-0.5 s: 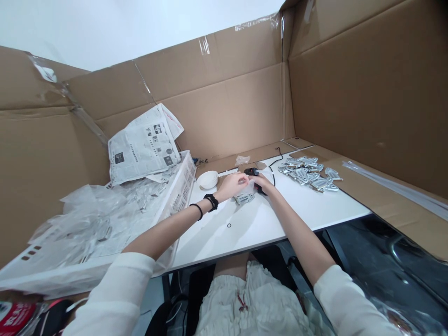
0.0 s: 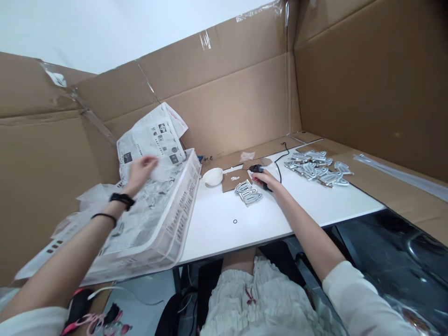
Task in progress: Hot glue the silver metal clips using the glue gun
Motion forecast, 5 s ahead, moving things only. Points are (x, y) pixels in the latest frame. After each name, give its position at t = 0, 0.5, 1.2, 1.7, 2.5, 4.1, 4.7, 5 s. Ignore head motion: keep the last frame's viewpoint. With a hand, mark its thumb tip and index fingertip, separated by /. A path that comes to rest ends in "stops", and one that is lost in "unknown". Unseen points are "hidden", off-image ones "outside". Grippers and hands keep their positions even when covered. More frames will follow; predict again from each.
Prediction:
black hot glue gun: (258, 172) (258, 175) (257, 174) (256, 171) (255, 167) (250, 164) (240, 174) (238, 176)
small clear plastic bag: (160, 172) (76, 221) (62, 214) hidden hidden hidden hidden hidden
silver metal clip: hidden hidden hidden (242, 190) (227, 177) (233, 178) (236, 182) (234, 183)
left hand: (158, 164)/(156, 165) (53, 206)/(49, 206) (178, 213)/(204, 201) (242, 195)/(241, 185) (226, 180)/(226, 181) (243, 183)/(239, 187) (241, 186)/(240, 181) (239, 186)/(239, 183)

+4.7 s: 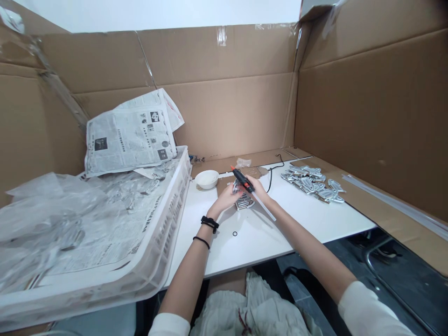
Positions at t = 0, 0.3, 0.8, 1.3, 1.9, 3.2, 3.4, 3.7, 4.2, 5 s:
black hot glue gun: (243, 180) (241, 182) (247, 176) (246, 177) (245, 181) (245, 187) (242, 187) (237, 196) (238, 193) (243, 183)
silver metal clip: (236, 188) (235, 189) (238, 187) (238, 186) (214, 195) (203, 203) stops
left hand: (242, 193)/(241, 188) (240, 193)/(240, 189) (242, 193)/(241, 190) (243, 190)/(241, 190) (212, 197)/(212, 200) (195, 181)/(196, 183) (198, 180)/(197, 183) (200, 178)/(200, 180) (214, 179)/(214, 182) (233, 189)/(231, 190)
right hand: (241, 188)/(243, 186) (240, 190)/(241, 188) (240, 183)/(245, 181) (239, 185)/(245, 183) (240, 190)/(244, 190) (244, 192)/(245, 192) (239, 196)/(242, 194) (239, 204)/(237, 200) (241, 202)/(240, 199) (240, 190)/(243, 189)

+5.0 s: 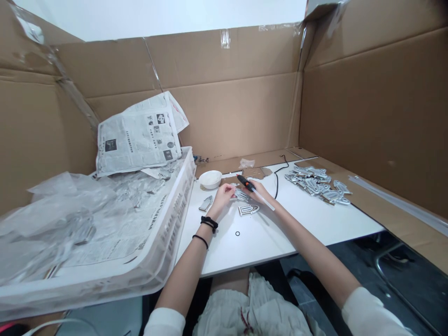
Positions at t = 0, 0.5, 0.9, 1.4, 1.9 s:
black hot glue gun: (246, 183) (250, 178) (249, 179) (252, 178) (254, 177)
silver metal clip: (237, 191) (235, 185) (221, 182) (207, 200) hidden
left hand: (237, 189)/(234, 190) (236, 185)/(233, 182) (222, 185)/(223, 180) (206, 200)/(207, 194) (217, 192)/(217, 186)

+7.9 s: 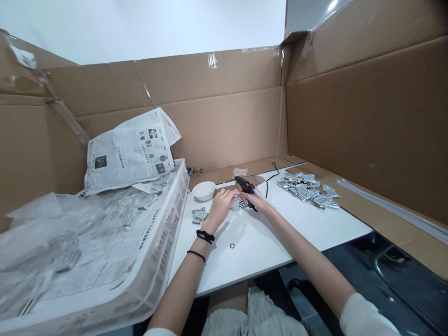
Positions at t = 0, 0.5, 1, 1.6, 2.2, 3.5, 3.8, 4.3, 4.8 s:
silver metal clip: (237, 199) (237, 199) (236, 198) (235, 197) (234, 198) (235, 195) (236, 195) (233, 193) (230, 193)
left hand: (235, 198)/(238, 196) (236, 198)/(239, 195) (237, 200)/(236, 190) (240, 199)/(237, 197) (240, 200)/(237, 198) (240, 200)/(239, 195) (238, 199)/(239, 190) (237, 198)/(229, 183) (233, 197)/(225, 184)

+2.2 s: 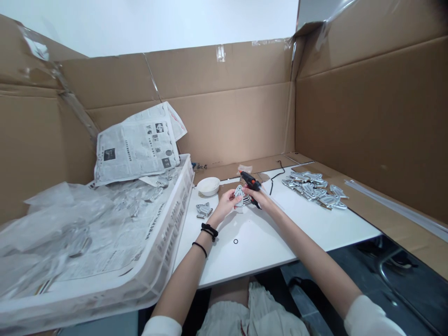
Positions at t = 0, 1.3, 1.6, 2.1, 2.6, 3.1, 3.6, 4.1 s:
left hand: (244, 196)/(242, 195) (245, 196)/(243, 191) (243, 196)/(243, 187) (242, 194)/(233, 179) (237, 194)/(229, 180) (239, 194)/(230, 179) (240, 193)/(231, 178) (239, 194)/(228, 180)

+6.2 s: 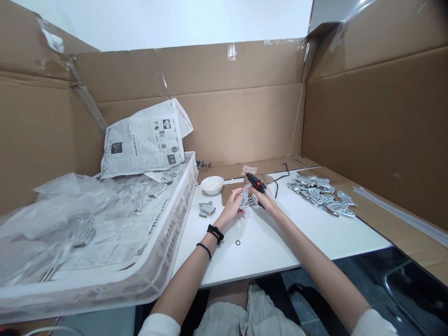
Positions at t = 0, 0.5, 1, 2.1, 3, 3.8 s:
silver metal clip: (246, 193) (216, 183) hidden hidden hidden hidden
left hand: (244, 196)/(245, 192) (213, 179)/(213, 180) (207, 185)/(206, 186) (241, 194)/(239, 195) (244, 198)/(243, 185) (247, 198)/(239, 183)

